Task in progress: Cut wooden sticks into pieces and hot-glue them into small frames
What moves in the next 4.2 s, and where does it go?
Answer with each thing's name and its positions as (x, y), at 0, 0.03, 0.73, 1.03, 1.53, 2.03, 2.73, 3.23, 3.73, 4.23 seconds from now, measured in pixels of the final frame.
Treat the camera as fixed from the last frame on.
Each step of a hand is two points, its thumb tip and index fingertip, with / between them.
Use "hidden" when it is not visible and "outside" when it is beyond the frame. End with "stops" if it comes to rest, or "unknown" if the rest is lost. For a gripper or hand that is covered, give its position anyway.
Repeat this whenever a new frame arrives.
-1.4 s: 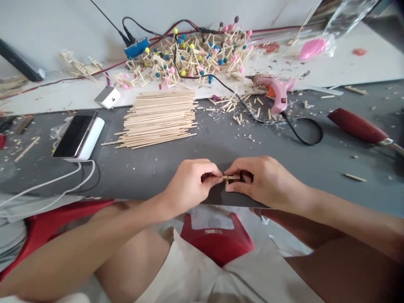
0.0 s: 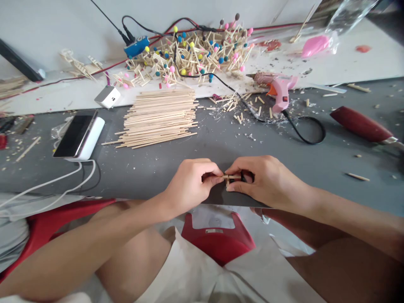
small wooden stick frame: (229, 178) (228, 179) (228, 178) (228, 179) (228, 178) (228, 178) (228, 170) (228, 167) (229, 164) (226, 166)
left hand: (220, 177)/(224, 181) (221, 177)/(224, 181) (221, 178)/(224, 180) (217, 179)/(221, 174) (217, 177)/(221, 179) (218, 177)/(222, 179) (227, 190)/(224, 164) (230, 183)/(225, 173) (229, 179)/(226, 170) (229, 186)/(224, 165)
right hand: (230, 182)/(229, 179) (230, 182)/(229, 179) (231, 182)/(229, 179) (230, 183)/(229, 178) (230, 183)/(229, 179) (230, 183)/(229, 179) (229, 180)/(225, 171) (233, 185)/(224, 170) (233, 178)/(224, 168) (227, 178)/(223, 171)

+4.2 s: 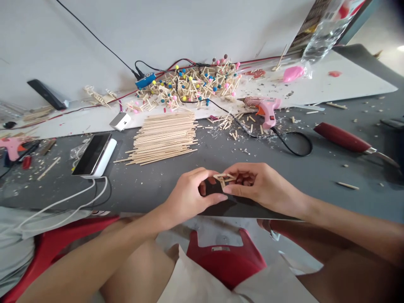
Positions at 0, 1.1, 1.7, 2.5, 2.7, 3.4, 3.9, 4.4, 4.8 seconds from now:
small wooden stick frame: (224, 179) (224, 178) (220, 174) (219, 173) (219, 173) (222, 170) (223, 183) (224, 187) (224, 190)
left hand: (228, 198)/(222, 179) (226, 191)/(222, 184) (221, 187)/(217, 179) (222, 185)/(217, 180) (221, 185)/(216, 182) (225, 183)/(222, 182) (223, 187)/(219, 176) (219, 189)/(221, 189) (219, 189)/(222, 190)
right hand: (225, 190)/(222, 184) (230, 182)/(219, 176) (243, 185)/(232, 184) (248, 172)/(239, 176) (255, 151)/(256, 156) (237, 173)/(232, 167) (233, 183)/(232, 186) (241, 176)/(228, 178) (255, 160)/(244, 145)

